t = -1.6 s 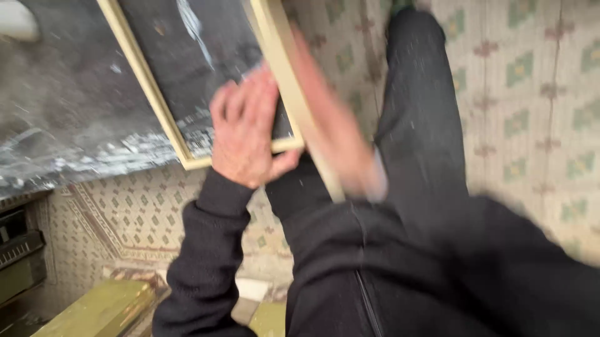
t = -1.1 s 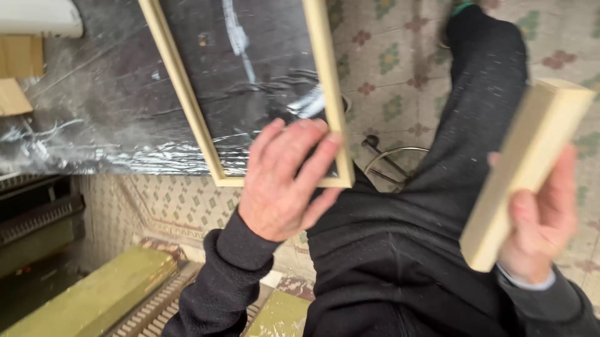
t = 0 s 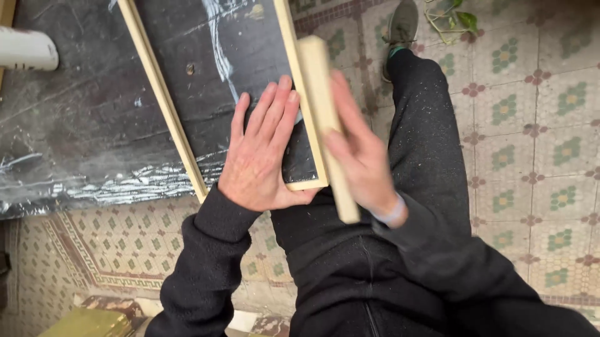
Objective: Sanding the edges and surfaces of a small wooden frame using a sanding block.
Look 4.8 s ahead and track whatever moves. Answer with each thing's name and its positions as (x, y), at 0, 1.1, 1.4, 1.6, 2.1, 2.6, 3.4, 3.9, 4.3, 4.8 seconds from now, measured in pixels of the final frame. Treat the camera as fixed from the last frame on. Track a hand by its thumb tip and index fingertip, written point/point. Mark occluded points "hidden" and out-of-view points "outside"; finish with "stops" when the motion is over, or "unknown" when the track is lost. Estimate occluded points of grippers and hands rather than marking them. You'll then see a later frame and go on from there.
rectangular wooden frame: (223, 80) (227, 102) (231, 112) (233, 112) (233, 102) (238, 104) (232, 105) (229, 101) (234, 100) (246, 93)
wooden sanding block: (330, 129) outside (277, 35) (283, 45) (304, 102) (299, 2) (282, 24) outside outside outside
left hand: (326, 190)/(291, 94) (309, 222)/(293, 128) (311, 223)/(287, 127) (312, 221)/(287, 125) (312, 225)/(288, 126) (312, 223)/(292, 129) (309, 216)/(285, 121) (313, 214)/(287, 125) (316, 216)/(294, 120) (321, 214)/(306, 118)
right hand: (334, 132)/(343, 80) outside (280, 18)/outside (281, 26)/outside (288, 82)/(303, 9) (290, 17)/outside outside outside outside outside

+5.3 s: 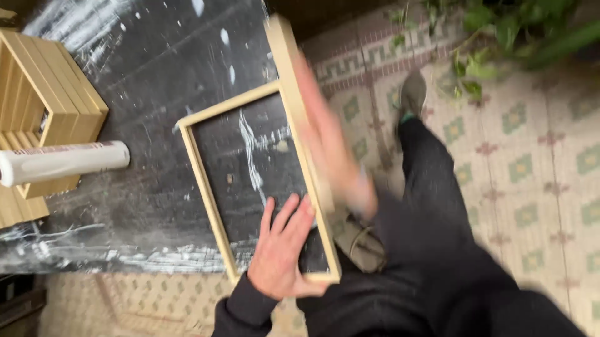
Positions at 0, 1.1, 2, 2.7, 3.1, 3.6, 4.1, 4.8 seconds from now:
wooden sanding block: (298, 112) (307, 231) (319, 202) (338, 160) (302, 167) (352, 119) (307, 169) (296, 179)
left hand: (330, 295)/(310, 213) (323, 294)/(300, 221) (327, 300)/(299, 222) (333, 294)/(303, 217) (331, 295)/(304, 207) (329, 289)/(301, 205) (328, 293)/(302, 209) (330, 291)/(297, 203)
right hand: (301, 133)/(303, 86) (305, 217)/(308, 154) (307, 193)/(315, 141) (332, 156)/(348, 125) (304, 181)/(308, 143) (346, 110)/(353, 103) (296, 179)/(314, 129) (299, 194)/(307, 152)

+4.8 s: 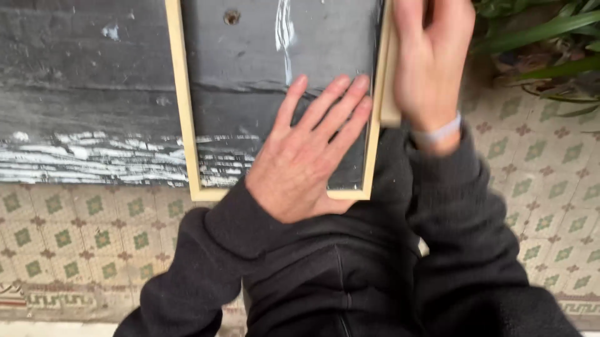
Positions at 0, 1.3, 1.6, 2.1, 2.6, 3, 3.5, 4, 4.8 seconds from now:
rectangular wooden frame: (281, 66) (276, 71) (275, 72) (280, 53) (284, 50) (272, 37) (277, 48) (282, 58) (214, 61)
wooden sanding block: (391, 47) (385, 132) (387, 62) outside (442, 82) (433, 132) (450, 143) (467, 134) (364, 163)
left hand: (365, 210)/(366, 88) (356, 203)/(363, 93) (356, 200)/(361, 94) (346, 219)/(361, 111) (360, 188)/(350, 107) (354, 197)/(365, 180) unknown
right hand: (393, 70)/(436, 4) (382, 145)/(411, 86) (380, 68)/(398, 27) outside (446, 85)/(466, 52) (436, 131)/(448, 108) (452, 141)/(467, 117) (471, 138)/(490, 106) (365, 178)/(381, 129)

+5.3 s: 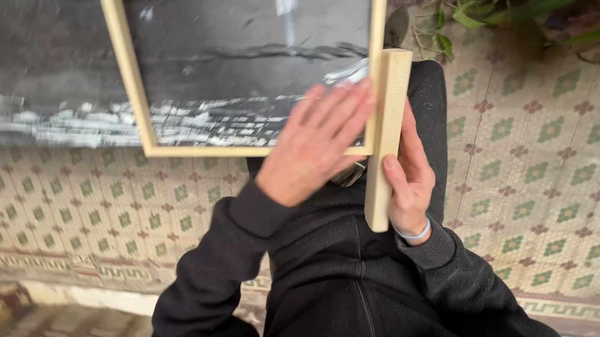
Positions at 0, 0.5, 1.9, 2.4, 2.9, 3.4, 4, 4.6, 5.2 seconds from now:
rectangular wooden frame: (251, 67) (251, 63) (271, 49) (267, 42) (273, 46) (268, 49) (256, 71) stops
wooden sanding block: (387, 140) (373, 51) (387, 106) (392, 148) (377, 80) outside (388, 94) (392, 23) (389, 76)
left hand: (362, 168)/(366, 100) (354, 157)/(360, 94) (351, 148)/(358, 87) (352, 144)/(360, 80) (354, 144)/(366, 80) (361, 147)/(370, 85) (362, 156)/(367, 92) stops
right hand: (389, 154)/(405, 106) (376, 65)/(391, 24) (383, 101)/(401, 47) (385, 148)/(407, 95) (378, 84)/(393, 35) outside (408, 74)/(405, 23) (386, 33)/outside (384, 72)/(407, 16)

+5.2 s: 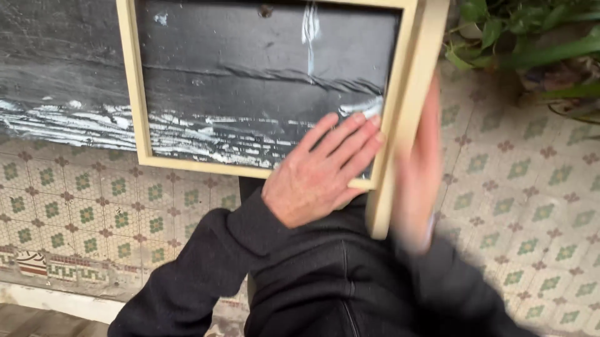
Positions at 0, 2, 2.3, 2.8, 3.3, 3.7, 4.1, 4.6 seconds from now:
rectangular wooden frame: (264, 89) (288, 62) (283, 60) (274, 81) (256, 68) (253, 77) (258, 74) (252, 74)
wooden sanding block: (407, 117) hidden (401, 74) (392, 3) (408, 109) (394, 131) (397, 122) (379, 179)
left hand: (368, 190)/(380, 129) (351, 172)/(368, 114) (351, 179)/(366, 121) (355, 189)/(369, 130) (360, 184)/(374, 115) (359, 181)/(371, 116) stops

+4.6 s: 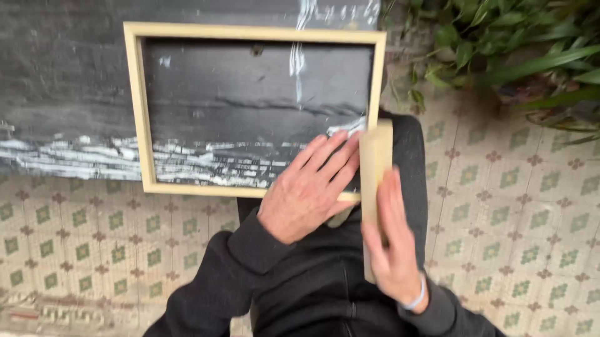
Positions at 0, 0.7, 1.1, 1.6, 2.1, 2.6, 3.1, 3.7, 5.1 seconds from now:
rectangular wooden frame: (253, 112) (254, 111) (258, 104) (255, 107) (252, 111) (275, 106) (333, 120) (300, 77) (296, 93)
wooden sanding block: (376, 198) (388, 114) (393, 84) (383, 86) (412, 47) (456, 173) (469, 178) (381, 191) (405, 169)
left hand: (355, 203)/(359, 143) (356, 203)/(361, 143) (358, 203)/(363, 144) (355, 205)/(361, 144) (350, 204)/(355, 143) (277, 97)/(280, 21) (231, 93)/(222, 78) (233, 93)/(209, 71) (343, 200)/(361, 157)
right hand: (373, 202)/(390, 155) (385, 133)/(409, 88) (387, 90)/(400, 48) (383, 116)/(392, 77) (429, 29)/(430, 29) (458, 176)/(471, 146) (474, 188)/(495, 152) (382, 206)/(396, 164) (406, 189)/(415, 146)

